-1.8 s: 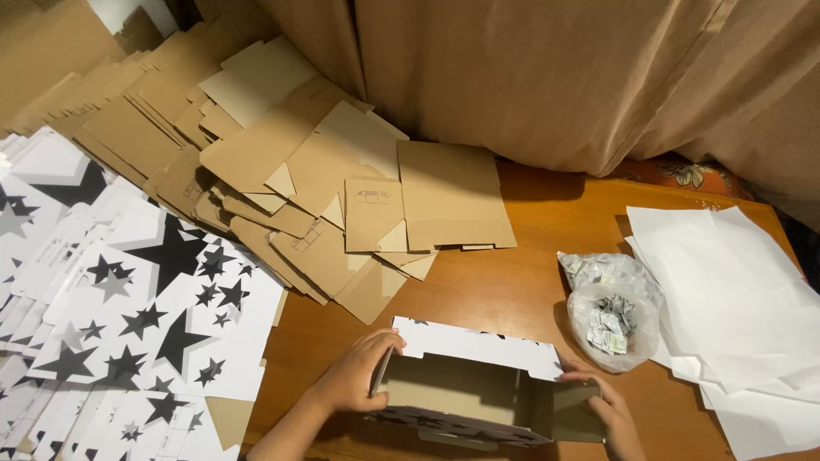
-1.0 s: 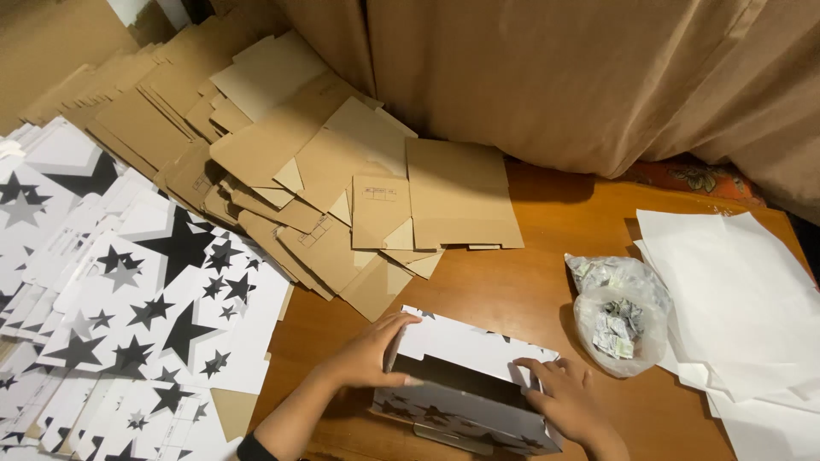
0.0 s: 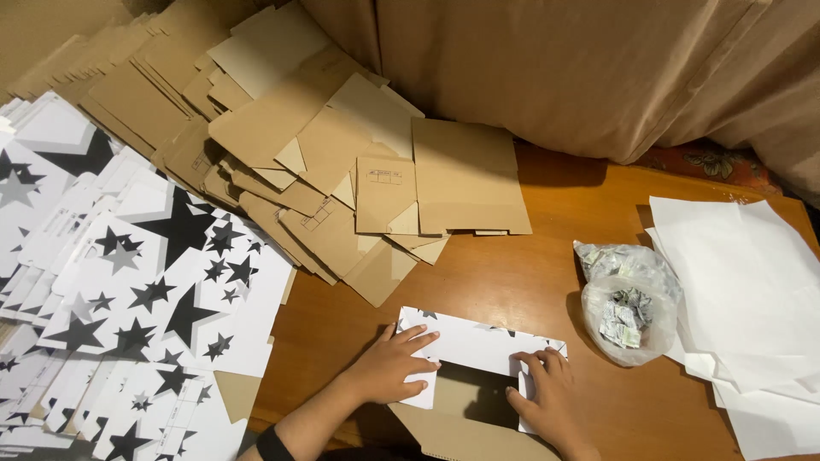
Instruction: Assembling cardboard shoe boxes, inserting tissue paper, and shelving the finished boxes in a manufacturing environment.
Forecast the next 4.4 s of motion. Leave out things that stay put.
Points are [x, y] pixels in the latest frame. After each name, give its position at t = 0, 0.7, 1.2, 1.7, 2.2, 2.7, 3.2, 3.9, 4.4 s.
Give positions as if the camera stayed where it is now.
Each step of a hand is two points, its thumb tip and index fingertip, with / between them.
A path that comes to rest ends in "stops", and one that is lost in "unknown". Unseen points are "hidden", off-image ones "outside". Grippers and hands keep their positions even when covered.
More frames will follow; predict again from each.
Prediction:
star-patterned shoe box: [479, 382] [479, 375] [481, 373] [480, 375] [481, 376] [481, 375] [482, 373] [478, 365] [500, 334]
left hand: [423, 388]/[434, 373] [427, 378]/[437, 345] [402, 408]/[435, 339] [428, 379]/[433, 333] [427, 436]/[445, 370] [427, 427]/[443, 372] [426, 426]/[442, 374] [409, 351]/[407, 337] [389, 336]/[392, 306]
right hand: [511, 392]/[519, 357] [522, 389]/[554, 335] [592, 376]/[575, 361] [544, 405]/[547, 383] [544, 412]/[532, 393] [539, 410]/[530, 393] [539, 407]/[532, 393] [560, 376]/[561, 368] [604, 403]/[595, 360]

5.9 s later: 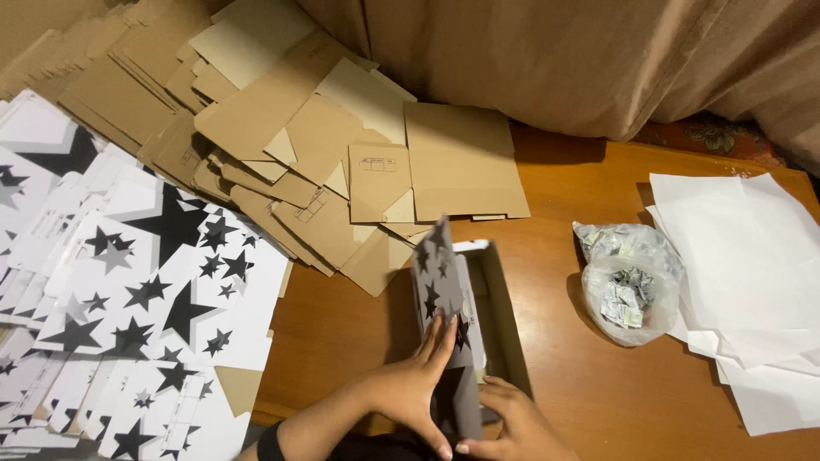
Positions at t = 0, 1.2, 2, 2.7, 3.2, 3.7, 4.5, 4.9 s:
star-patterned shoe box: [469, 330] [463, 364] [466, 347] [476, 332] [479, 322] [472, 318] [477, 313] [477, 306]
left hand: [444, 459]/[446, 319] [389, 291]/[397, 286] [445, 397]/[466, 364] [430, 398]/[456, 351] [479, 417]/[485, 400] [448, 399]/[467, 386] [417, 388]/[417, 333] [419, 388]/[412, 348]
right hand: [464, 447]/[458, 396] [492, 393]/[489, 366] [460, 432]/[452, 376] [464, 389]/[460, 358] [508, 433]/[507, 403] [494, 406]/[501, 409] [518, 382]/[530, 366] [521, 377]/[529, 365]

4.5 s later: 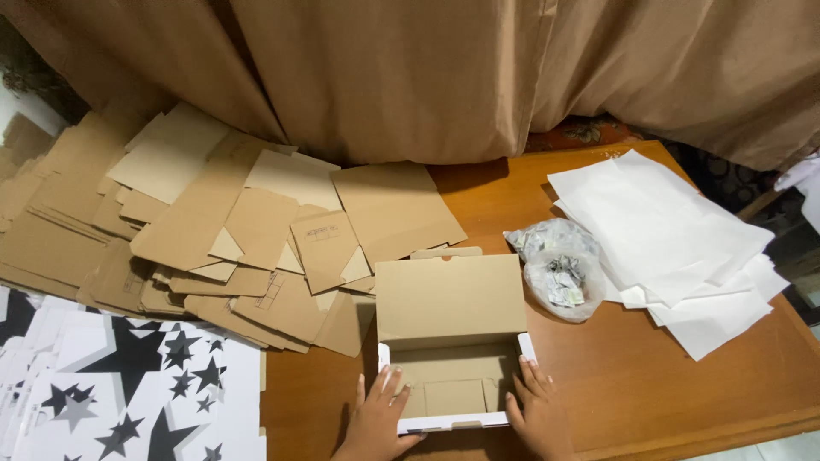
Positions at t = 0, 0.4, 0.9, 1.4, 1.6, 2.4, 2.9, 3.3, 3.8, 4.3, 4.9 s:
star-patterned shoe box: [454, 346] [451, 341] [460, 338] [473, 323] [470, 323] [439, 323] [421, 318] [458, 324] [459, 315] stops
white tissue paper sheet: [656, 227] [656, 227] [656, 227] [656, 227] [656, 222] [527, 308] [479, 318] [459, 326] [468, 339] [472, 343] [474, 342]
left hand: [421, 438]/[405, 383] [423, 437]/[405, 400] [430, 429]/[420, 391] [450, 416]/[438, 382] [450, 416]/[437, 382] [436, 390]/[437, 391] [454, 386]/[435, 377] [429, 365]/[417, 375] [437, 361]/[431, 331] [451, 381]/[442, 369] [465, 372]/[460, 332]
right hand: [510, 396]/[515, 377] [511, 390]/[514, 376] [526, 393]/[522, 373] [607, 309]/[606, 286] [607, 305]/[611, 285] [489, 401]/[478, 391] [466, 439]/[455, 444] [469, 392]/[453, 371] [476, 388]/[466, 369] [482, 381]/[479, 370] [485, 371]/[484, 367]

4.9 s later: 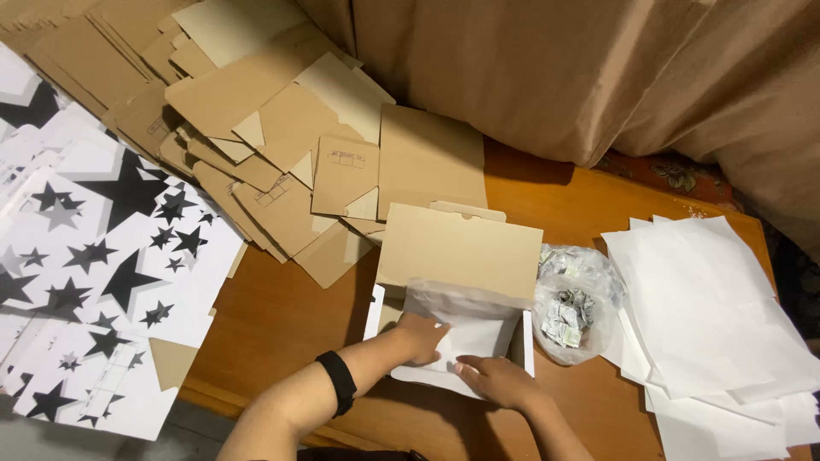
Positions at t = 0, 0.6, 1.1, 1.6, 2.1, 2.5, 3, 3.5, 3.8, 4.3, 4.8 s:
white tissue paper sheet: [461, 336] [455, 336] [453, 336] [455, 331] [462, 330] [463, 339] [462, 334] [438, 331] [438, 329] [442, 331] [453, 344]
small silica gel packet: hidden hidden hidden [560, 325] [563, 317] [518, 312] [516, 316] [499, 329] stops
left hand: [439, 359]/[452, 320] [444, 344]/[442, 321] [438, 397]/[432, 371] [427, 372]/[423, 375] [447, 353]/[444, 350] [453, 335]/[448, 331] [457, 333]/[455, 322] [472, 366]/[480, 342] [493, 383]/[473, 380] [449, 380]/[452, 356] [444, 348]/[438, 346]
right hand: [458, 366]/[460, 363] [464, 347]/[458, 331] [558, 324]/[564, 312] [549, 332]/[560, 322] [562, 314]/[565, 309] [507, 314]/[515, 299] [503, 308]/[506, 305] [490, 324]/[491, 320] stops

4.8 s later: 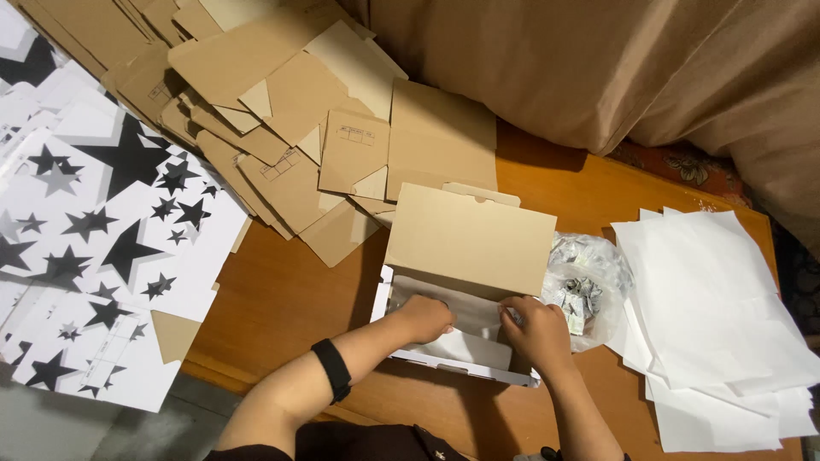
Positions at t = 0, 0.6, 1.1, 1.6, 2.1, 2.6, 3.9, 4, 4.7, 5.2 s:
small silica gel packet: [512, 315] [489, 349] [510, 331] [515, 322] [491, 348] [491, 353] [499, 322] [497, 323] [478, 326] [465, 327]
left hand: [450, 331]/[444, 329] [421, 330]/[426, 325] [445, 340]/[429, 341] [454, 330]/[451, 327] [444, 314]/[445, 312] [426, 314]/[438, 305] [431, 353]/[437, 347] [433, 348]/[436, 339] [421, 338]/[425, 341] [433, 326]/[427, 318]
right hand: [502, 312]/[504, 307] [480, 350]/[480, 347] [499, 325]/[504, 323] [504, 316]/[505, 309] [484, 349]/[480, 344] [483, 354]/[485, 358] [490, 331]/[490, 315] [480, 342]/[477, 317] [483, 340]/[473, 310] [491, 333]/[488, 308]

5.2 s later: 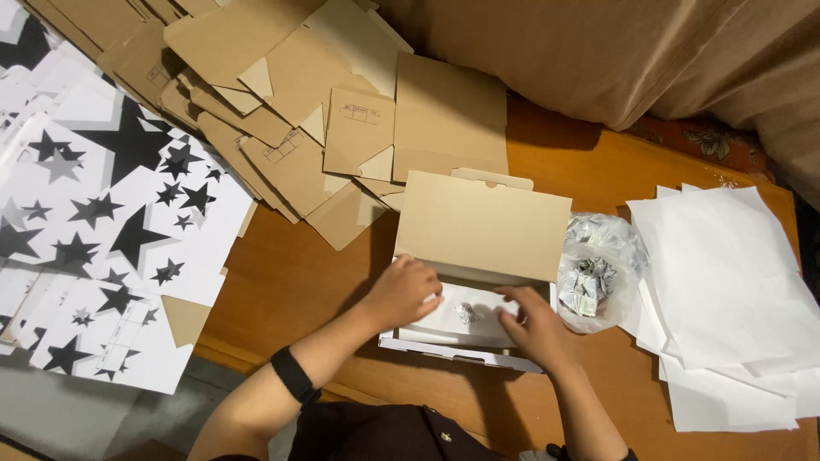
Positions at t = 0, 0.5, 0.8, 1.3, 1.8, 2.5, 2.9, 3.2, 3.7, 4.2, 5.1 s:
star-patterned shoe box: [477, 273] [482, 276] [484, 271] [490, 278] [489, 308] [486, 296] [486, 291] [484, 291] [480, 293] stops
left hand: [441, 309]/[434, 301] [435, 313]/[436, 267] [442, 283]/[423, 233] [421, 259]/[389, 225] [417, 295]/[408, 242] [432, 331]/[400, 278] [429, 330]/[402, 282] [427, 331]/[405, 280] [413, 337]/[411, 294] [413, 336]/[412, 300] [413, 331]/[412, 303]
right hand: [500, 316]/[497, 291] [550, 314]/[554, 282] [547, 310]/[563, 276] [575, 310]/[604, 293] [587, 339]/[629, 308] [520, 344]/[543, 321] [516, 346]/[529, 322] [517, 348]/[528, 323] [516, 346]/[524, 323] [482, 349]/[478, 339] [482, 329]/[488, 316]

